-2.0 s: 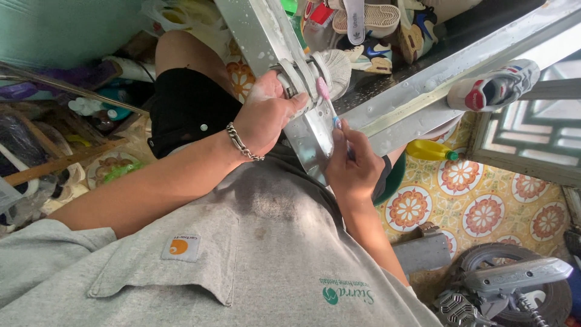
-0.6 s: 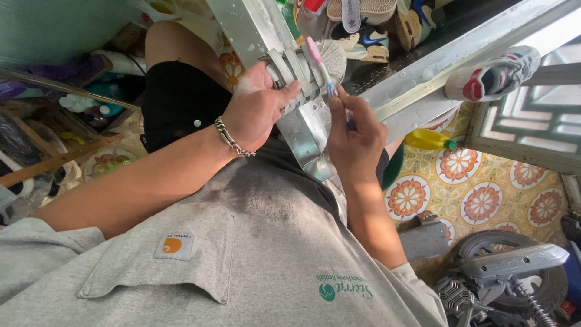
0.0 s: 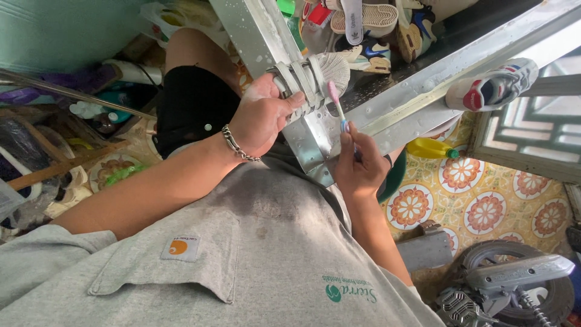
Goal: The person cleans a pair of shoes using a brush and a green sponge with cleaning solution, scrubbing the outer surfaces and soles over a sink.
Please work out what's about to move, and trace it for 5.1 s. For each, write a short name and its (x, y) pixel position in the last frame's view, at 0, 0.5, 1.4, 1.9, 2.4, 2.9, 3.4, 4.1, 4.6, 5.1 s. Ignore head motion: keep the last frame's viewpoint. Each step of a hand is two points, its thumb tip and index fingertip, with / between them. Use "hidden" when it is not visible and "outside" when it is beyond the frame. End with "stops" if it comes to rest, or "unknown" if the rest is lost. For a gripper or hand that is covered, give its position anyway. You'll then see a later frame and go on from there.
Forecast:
pink and blue toothbrush: (341, 114) (330, 115) (341, 115) (332, 121) (326, 116) (321, 123) (305, 102) (329, 119) (333, 106) (328, 97)
left hand: (298, 98)/(295, 84) (291, 103)/(289, 90) (292, 100)/(294, 87) (291, 89)/(292, 83) (274, 58)/(283, 57) (251, 51)/(295, 86) (224, 44)/(292, 91) (235, 42)/(316, 63) (241, 41)/(319, 54) (252, 35)/(321, 47)
right hand: (345, 132)/(341, 134) (335, 134)/(333, 133) (349, 132)/(347, 131) (338, 134)/(339, 134) (334, 134)/(338, 132) (330, 135)/(331, 133) (315, 128)/(317, 124) (335, 135)/(336, 131) (337, 124)/(340, 120) (336, 116)/(336, 117)

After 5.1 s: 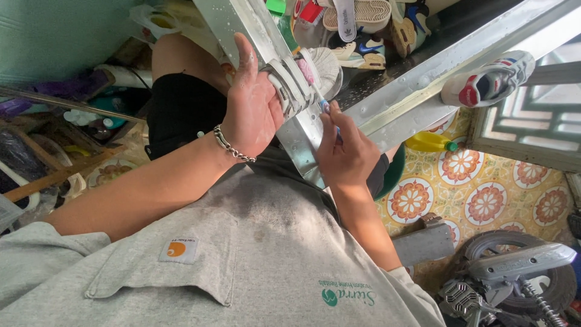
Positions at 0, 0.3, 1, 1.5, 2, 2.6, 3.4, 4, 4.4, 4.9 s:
small white sneaker with black stripes and straps: (302, 80) (304, 83) (311, 85) (310, 102) (308, 113) (312, 106) (311, 111) (309, 113) (308, 112) (288, 83)
pink and blue toothbrush: (320, 98) (329, 105) (354, 93) (364, 113) (365, 125) (372, 125) (366, 126) (335, 143) (350, 135) (372, 41)
left hand: (237, 42)/(310, 49) (241, 44)/(293, 38) (258, 45)/(271, 52) (286, 81)/(301, 115) (332, 133)/(334, 136) (349, 156)/(328, 146) (335, 174)/(328, 163) (330, 170)/(319, 154) (327, 170)/(320, 153) (313, 111)/(262, 118)
right hand: (329, 118)/(329, 118) (339, 124)/(340, 120) (362, 110)/(364, 111) (373, 127)/(373, 127) (376, 139)/(375, 143) (372, 142)/(369, 148) (366, 142)/(363, 149) (345, 153)/(345, 159) (357, 150)/(357, 153) (373, 69)/(375, 51)

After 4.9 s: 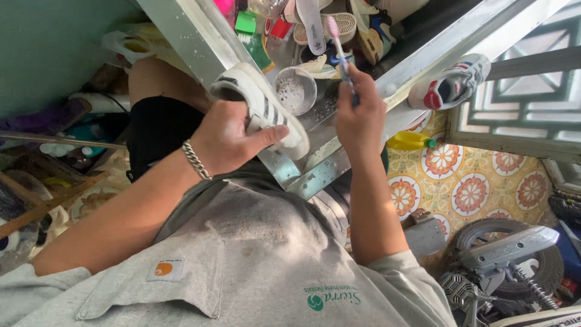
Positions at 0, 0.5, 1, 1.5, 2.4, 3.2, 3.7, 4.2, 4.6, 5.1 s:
small white sneaker with black stripes and straps: (261, 107) (265, 97) (231, 58) (240, 77) (282, 131) (286, 128) (283, 132) (282, 135) (289, 138) (288, 148)
pink and blue toothbrush: (341, 57) (300, 45) (271, 36) stops
green scrub brush with white bristles: (246, 23) (245, 23) (261, 19) (274, 48) (308, 125) (333, 103) (318, 125) (304, 139) (330, 113) (323, 122)
left hand: (288, 131)/(240, 142) (262, 123)/(234, 105) (260, 101)/(234, 64) (256, 107)/(236, 95) (302, 140)/(308, 117) (301, 140)/(304, 111) (299, 149)/(306, 132) (297, 148)/(305, 135) (296, 150)/(294, 142) (301, 154)/(322, 133)
right hand: (343, 85)/(344, 68) (247, 32)/(245, 15) (274, 29)/(268, 24) (283, 97)/(287, 98) (318, 93)/(319, 109) (336, 77)/(340, 100) (322, 90)/(328, 111) (311, 98)/(318, 118) (337, 83)/(341, 107) (333, 85)/(336, 105)

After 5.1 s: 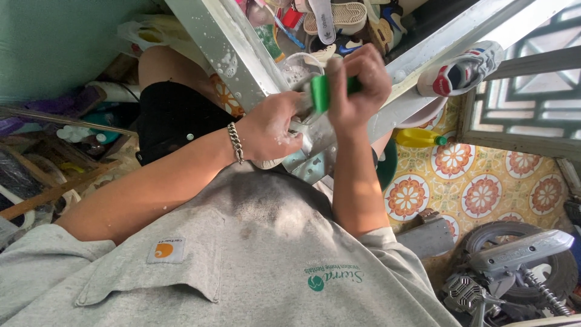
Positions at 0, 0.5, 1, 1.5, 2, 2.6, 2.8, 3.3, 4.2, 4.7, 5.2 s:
small white sneaker with black stripes and straps: (292, 125) (289, 127) (289, 127) (301, 138) (307, 143) (287, 84) (299, 86) (295, 86) outside outside outside
green scrub brush with white bristles: (327, 92) (316, 106) (316, 111) (330, 99) (335, 109) (373, 95) (340, 111) (327, 111) (378, 42) (354, 55) (329, 69)
grey insole with logo: (323, 18) (323, 18) (323, 18) (323, 18) (323, 18) (323, 18) (323, 18) (323, 18) (323, 18) outside (246, 45)
left hand: (305, 132)/(327, 110) (308, 136)/(332, 118) (308, 129)/(324, 116) (301, 148)/(310, 139) (299, 154)/(312, 144) (287, 109)/(291, 130) (284, 118)/(284, 124) (287, 142)/(288, 139) outside outside (243, 78)/(247, 49)
right hand: (338, 56)/(341, 80) (330, 67)/(337, 88) (325, 74)/(330, 100) (333, 70)/(341, 91) (335, 77)/(348, 98) (385, 70)/(380, 95) (356, 86)/(353, 111) (333, 87)/(338, 112) (378, 38)/(391, 25) (299, 80)/(304, 78) (273, 75)/(272, 67)

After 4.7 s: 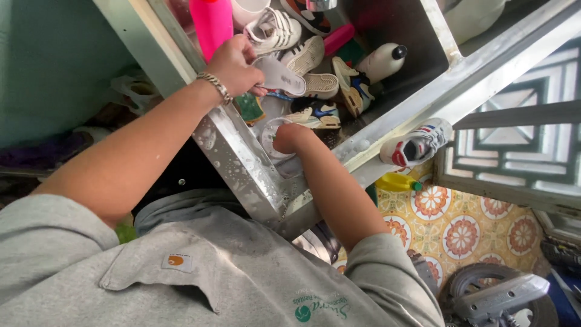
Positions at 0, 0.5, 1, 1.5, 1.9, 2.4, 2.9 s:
green scrub brush with white bristles: (320, 137) (297, 150) (272, 164) (261, 185) (273, 176) stops
grey insole with logo: (277, 76) (223, 127) (261, 146) (270, 156) (264, 162) stops
left hand: (260, 80)/(254, 65) (220, 156)/(225, 132) (257, 170)/(259, 137) (266, 187)/(273, 156) (263, 186)/(271, 159) (261, 184)/(268, 154) (264, 185)/(267, 155)
right hand: (277, 145)/(282, 141) (252, 143)/(251, 134) (269, 167)/(272, 146) (259, 187)/(257, 174) (258, 186)/(260, 173) (263, 184)/(263, 172) (262, 188)/(263, 176)

